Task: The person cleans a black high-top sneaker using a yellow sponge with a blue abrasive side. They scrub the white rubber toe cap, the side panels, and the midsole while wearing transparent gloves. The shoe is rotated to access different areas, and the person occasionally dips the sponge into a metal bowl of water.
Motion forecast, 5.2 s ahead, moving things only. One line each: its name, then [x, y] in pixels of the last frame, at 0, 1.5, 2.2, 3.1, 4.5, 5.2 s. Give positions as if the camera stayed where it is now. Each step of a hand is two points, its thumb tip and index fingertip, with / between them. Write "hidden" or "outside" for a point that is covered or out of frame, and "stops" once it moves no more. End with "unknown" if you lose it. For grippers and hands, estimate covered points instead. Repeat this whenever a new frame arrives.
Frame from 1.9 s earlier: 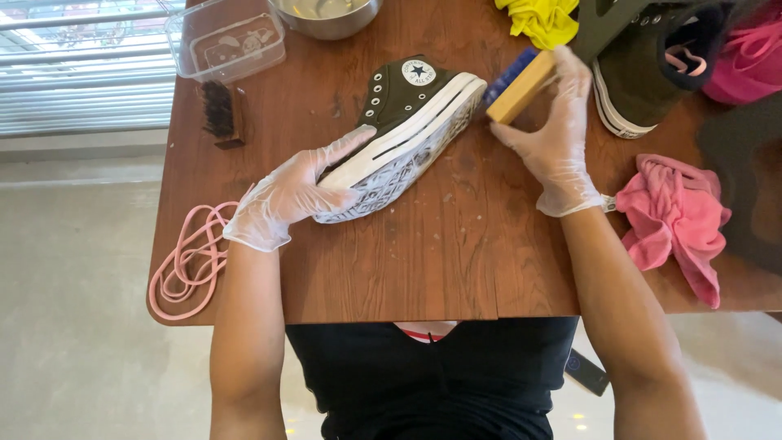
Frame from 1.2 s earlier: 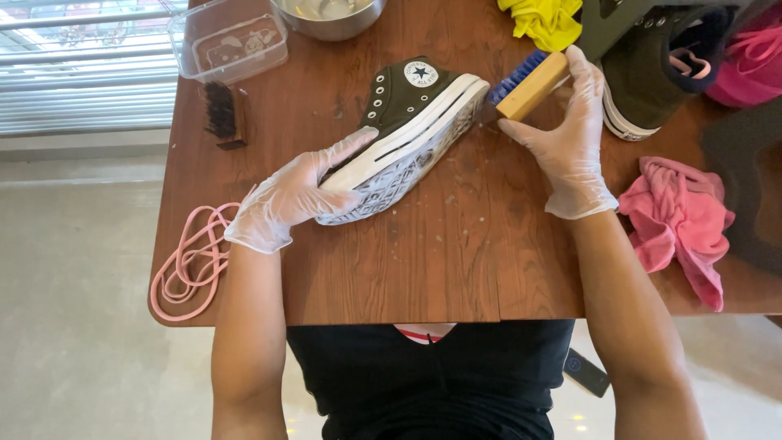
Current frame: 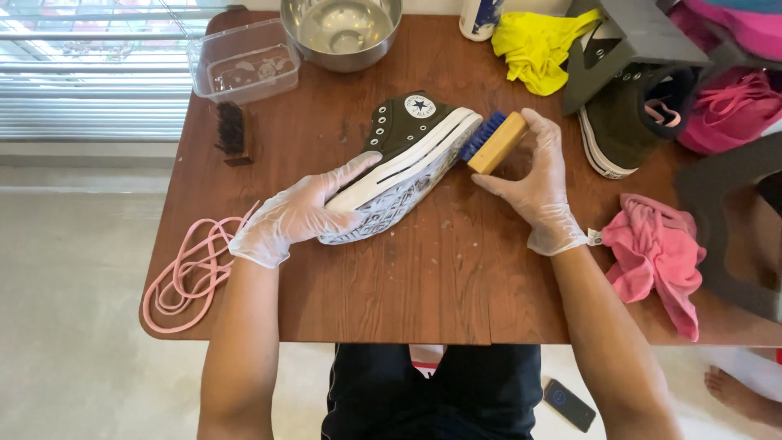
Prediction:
wooden brush with blue bristles: [492, 142] [525, 117] [491, 145] [513, 119] [502, 134] [474, 156]
right hand: [465, 186]/[524, 112] [492, 155]/[564, 90] [470, 177]/[531, 109] [491, 147]/[547, 96] [480, 168]/[543, 107] [452, 200]/[503, 121]

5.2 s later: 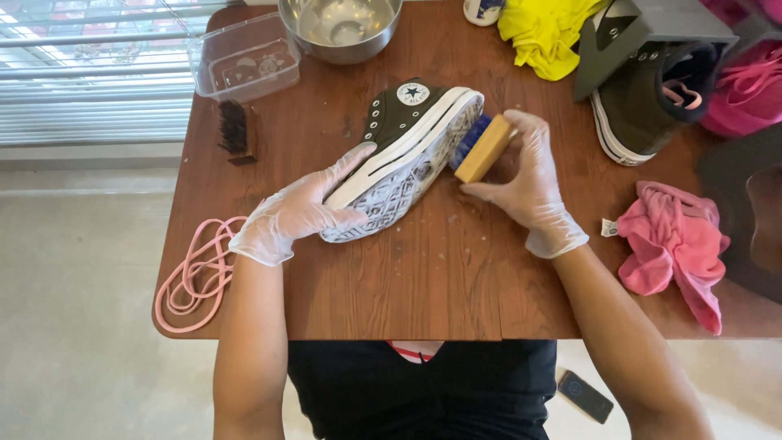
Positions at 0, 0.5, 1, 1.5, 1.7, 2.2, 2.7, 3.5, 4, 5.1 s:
wooden brush with blue bristles: [480, 148] [520, 109] [524, 103] [535, 107] [524, 108] [533, 103] [529, 103] [517, 107] [511, 113] [526, 98]
left hand: [381, 222]/[382, 146] [377, 224]/[381, 147] [376, 219]/[386, 146] [375, 226]/[385, 152] [374, 226]/[384, 153] [381, 225]/[390, 151] [376, 230]/[384, 155] [373, 228]/[382, 154] [377, 229]/[382, 153] [361, 213]/[370, 143]
right hand: [458, 193]/[511, 110] [485, 148]/[559, 79] [490, 140]/[566, 77] [502, 130]/[569, 82] [492, 142]/[560, 78] [496, 140]/[574, 77] [492, 140]/[572, 77] [484, 151]/[560, 78] [478, 157]/[549, 81] [496, 133]/[570, 71]

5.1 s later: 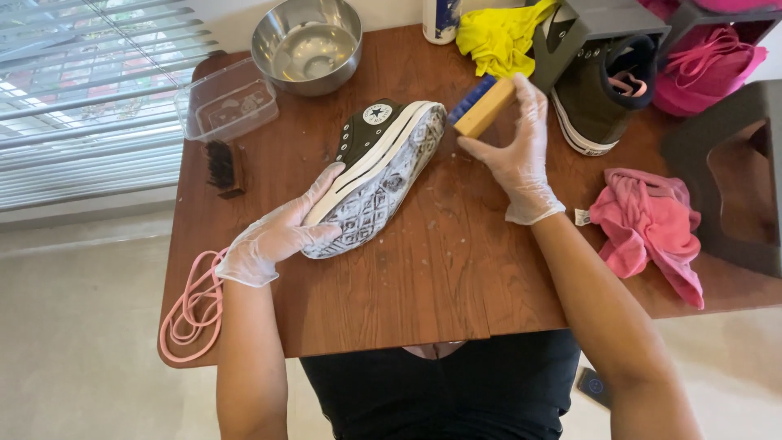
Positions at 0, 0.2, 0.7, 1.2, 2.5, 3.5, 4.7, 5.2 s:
wooden brush with blue bristles: [481, 105] [476, 113] [469, 121] [483, 108] [484, 105] [492, 104] [472, 119] [484, 111]
right hand: [460, 140]/[516, 76] [458, 149]/[502, 79] [452, 165]/[493, 87] [460, 142]/[516, 79] [461, 142]/[519, 76] [467, 131]/[516, 90] [452, 151]/[493, 122] [459, 141]/[501, 118]

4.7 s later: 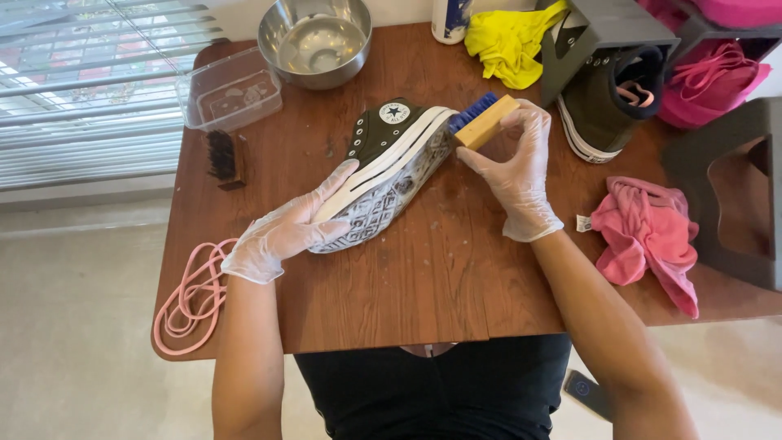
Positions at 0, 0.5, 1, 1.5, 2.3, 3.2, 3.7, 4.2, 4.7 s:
wooden brush with blue bristles: [483, 121] [495, 114] [484, 120] [500, 110] [497, 114] [462, 134] [498, 112] stops
left hand: [350, 222]/[355, 163] [349, 222]/[357, 163] [352, 221]/[358, 162] [350, 223]/[358, 162] [363, 225]/[368, 160] stops
right hand: [460, 152]/[503, 125] [467, 143]/[512, 121] [456, 151]/[497, 129] [470, 135]/[517, 120] [463, 144]/[518, 127] [443, 169]/[489, 138] [467, 138]/[522, 125] stops

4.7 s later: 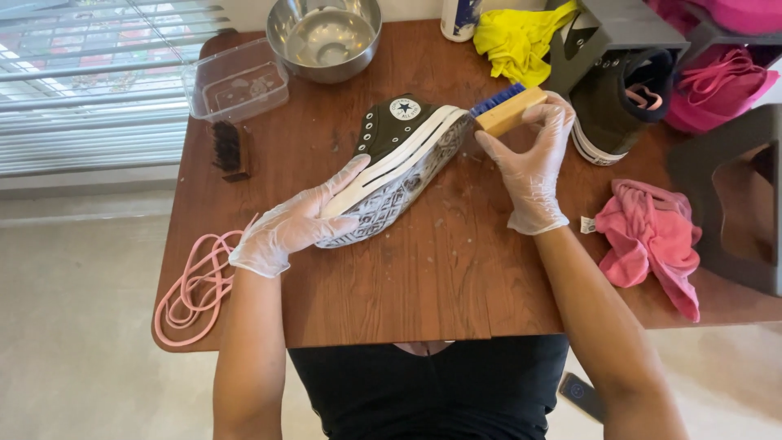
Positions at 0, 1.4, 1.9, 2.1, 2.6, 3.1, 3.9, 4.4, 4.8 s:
wooden brush with blue bristles: [508, 109] [488, 123] [459, 153] [493, 126] [498, 124] [509, 111] [486, 118] [479, 131] [446, 168]
left hand: [370, 223]/[377, 156] [370, 231]/[372, 159] [369, 238]/[365, 157] [371, 235]/[367, 157] [355, 227]/[370, 156] [365, 229]/[372, 156] [351, 224]/[372, 157] [362, 231]/[369, 156] [359, 231]/[365, 156]
right hand: [474, 134]/[530, 121] [460, 154]/[509, 137] [443, 194]/[482, 163] [468, 160]/[512, 143] [476, 159]/[516, 145] [479, 143]/[525, 135] [467, 147]/[510, 139] [456, 164]/[508, 153] [429, 207]/[473, 179]

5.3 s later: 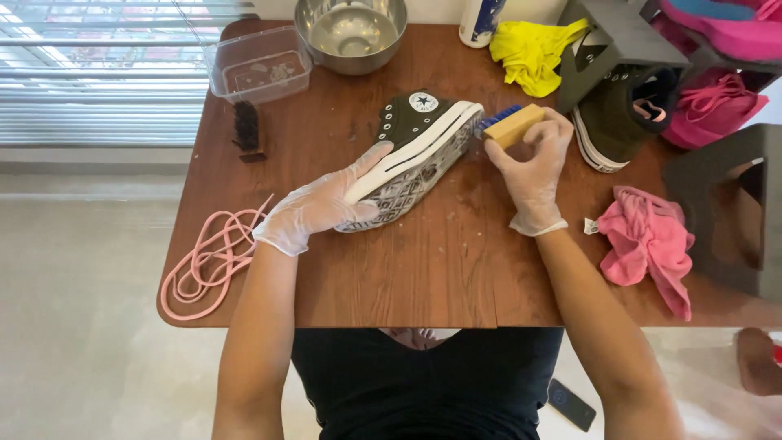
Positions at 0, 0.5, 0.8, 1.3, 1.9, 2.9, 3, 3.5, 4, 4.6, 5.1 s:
wooden brush with blue bristles: [511, 125] [485, 134] [469, 145] [509, 115] [450, 155] [492, 135] [492, 133] [491, 132] [486, 134] stops
left hand: [378, 215]/[389, 146] [379, 215]/[393, 144] [379, 213]/[392, 143] [382, 215]/[394, 144] [390, 219]/[401, 143] [389, 215]/[392, 141] [392, 216]/[392, 141] [392, 224]/[392, 143] stops
right hand: [488, 144]/[534, 145] [467, 166]/[508, 154] [446, 183]/[490, 164] [483, 135]/[524, 133] [424, 192]/[471, 171] [471, 158]/[517, 115] [469, 159]/[514, 109] [466, 161]/[499, 119] [469, 164]/[501, 116] [466, 173]/[498, 119] [465, 177]/[497, 123]

